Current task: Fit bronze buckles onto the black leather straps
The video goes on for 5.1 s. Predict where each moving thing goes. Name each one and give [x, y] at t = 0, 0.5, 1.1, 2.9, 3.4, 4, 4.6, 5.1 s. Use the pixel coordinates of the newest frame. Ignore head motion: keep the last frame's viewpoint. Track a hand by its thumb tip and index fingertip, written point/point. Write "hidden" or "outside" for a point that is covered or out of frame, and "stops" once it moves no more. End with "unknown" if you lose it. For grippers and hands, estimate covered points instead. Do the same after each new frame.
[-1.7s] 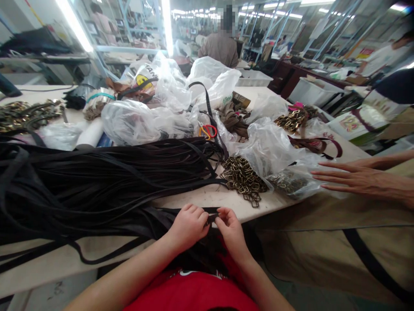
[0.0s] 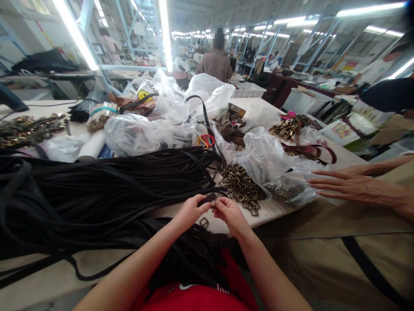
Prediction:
black leather strap: [206, 200] [210, 199] [211, 210] hidden hidden [202, 220] [193, 233] hidden

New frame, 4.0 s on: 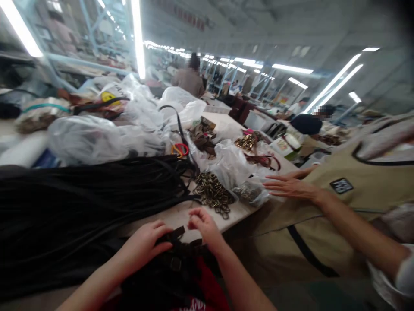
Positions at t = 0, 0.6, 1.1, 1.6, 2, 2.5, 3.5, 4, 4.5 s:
black leather strap: [175, 234] [166, 251] hidden hidden hidden hidden hidden hidden hidden
bronze buckle: [177, 238] [177, 238] [176, 234] [183, 229] [189, 224] [198, 218] [203, 209] [201, 219] hidden
black leather strap: hidden hidden [176, 203] [185, 202] [189, 216] [194, 208] [193, 214] [195, 220] [192, 223]
left hand: [167, 247]/[171, 237] [166, 253]/[164, 247] [156, 214]/[157, 211] [174, 212]/[175, 212] [178, 220]/[180, 220] [182, 212]/[187, 210] [186, 216]/[184, 222] [188, 222]/[189, 224] [188, 219]/[189, 222]
right hand: [191, 221]/[189, 218] [181, 234]/[180, 230] [177, 238]/[176, 234] [183, 232]/[179, 233] [185, 230]/[179, 230] [200, 220]/[199, 214] [203, 215]/[206, 209] [200, 220]/[201, 217] [187, 220]/[188, 219]

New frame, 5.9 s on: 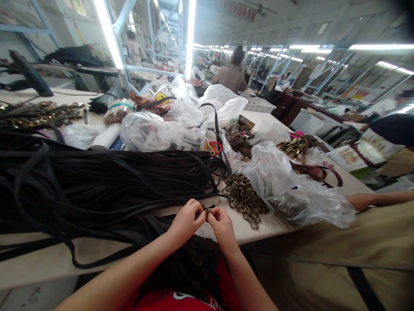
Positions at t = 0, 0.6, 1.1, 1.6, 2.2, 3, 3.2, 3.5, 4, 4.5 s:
black leather strap: [206, 210] [204, 211] [205, 211] [210, 215] [196, 228] hidden hidden hidden hidden hidden
black leather strap: hidden hidden hidden hidden [213, 211] [220, 209] [204, 193] [134, 132] [79, 142] [71, 200]
left hand: [203, 212]/[201, 217] [202, 211]/[201, 215] [205, 216]/[204, 214] [211, 233]/[209, 228] [190, 224]/[191, 220] [209, 213]/[213, 213] [197, 206]/[202, 202] [134, 164]/[145, 145] [82, 175]/[105, 168] [60, 255]/[85, 243]
right hand: [207, 213]/[210, 214] [205, 213]/[207, 214] [208, 217]/[209, 214] [216, 227]/[219, 221] [201, 222]/[200, 226] [225, 224]/[221, 218] [208, 244]/[196, 247] [152, 261]/[140, 267] [113, 292]/[110, 287] [113, 309]/[144, 251]

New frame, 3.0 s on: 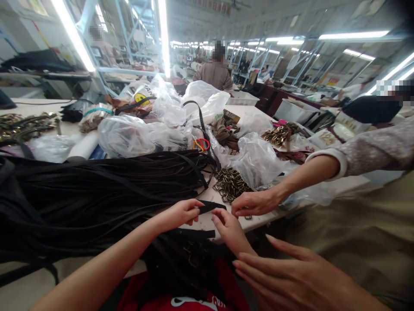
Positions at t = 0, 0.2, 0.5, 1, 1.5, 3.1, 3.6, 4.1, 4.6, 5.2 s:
black leather strap: [210, 206] [189, 193] [96, 138] [25, 156] [12, 225] [103, 173] [170, 200] [151, 253] [109, 256] [109, 268]
left hand: [198, 212]/[203, 211] [182, 207]/[188, 202] [99, 173]/[113, 151] [31, 194]/[66, 182] outside/[32, 273] [60, 223]/[124, 193] [158, 218]/[173, 211] [130, 301]/[164, 271] [99, 285]/[121, 272] [98, 300]/[121, 287]
right hand: [215, 220]/[212, 215] [198, 244]/[187, 249] [141, 273]/[128, 281] outside/[93, 310] outside/[128, 264] [150, 291]/[156, 299] unknown

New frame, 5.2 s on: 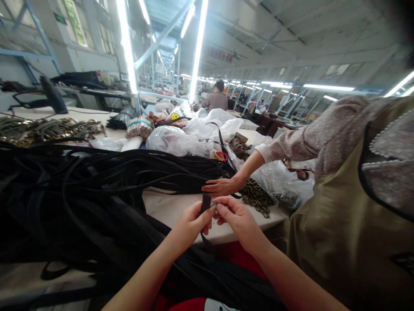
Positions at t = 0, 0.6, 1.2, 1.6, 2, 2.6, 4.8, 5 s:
black leather strap: [206, 204] [207, 193] [224, 208] [223, 208] [219, 212] [215, 211] hidden hidden
bronze buckle: [215, 211] [224, 199] [221, 206] [222, 209] [222, 211] [220, 210] hidden hidden
left hand: [215, 208]/[214, 214] [211, 197]/[212, 202] [221, 208]/[218, 217] [224, 208]/[225, 209] [218, 206]/[216, 209] [217, 216]/[218, 207] [161, 194]/[172, 172] [159, 196]/[170, 172]
right hand: [216, 205]/[214, 204] [227, 195]/[223, 194] [225, 201]/[221, 203] [222, 206]/[222, 210] [223, 205]/[223, 212] [224, 208]/[221, 211] [193, 196]/[195, 194] [160, 216]/[168, 220]

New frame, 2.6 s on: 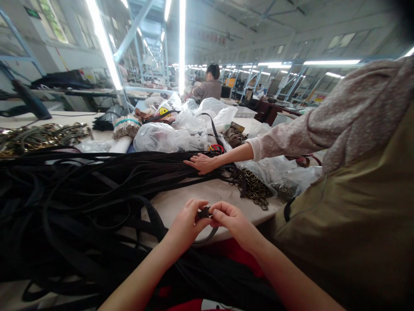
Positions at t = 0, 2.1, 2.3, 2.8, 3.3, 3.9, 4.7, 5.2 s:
bundle of black leather straps: [188, 276] [188, 276] [188, 276] [128, 267] [104, 282] [85, 248] outside [27, 268]
left hand: [208, 218]/[208, 208] [153, 197]/[162, 172] [151, 198]/[160, 173] [145, 190]/[157, 171] [147, 191]/[157, 172] [146, 186]/[157, 171] outside unknown
right hand: [211, 211]/[211, 213] [176, 202]/[180, 198] [147, 223]/[159, 225] outside/[144, 271] [121, 264]/[115, 247] [81, 250]/[74, 245] [53, 289]/outside unknown

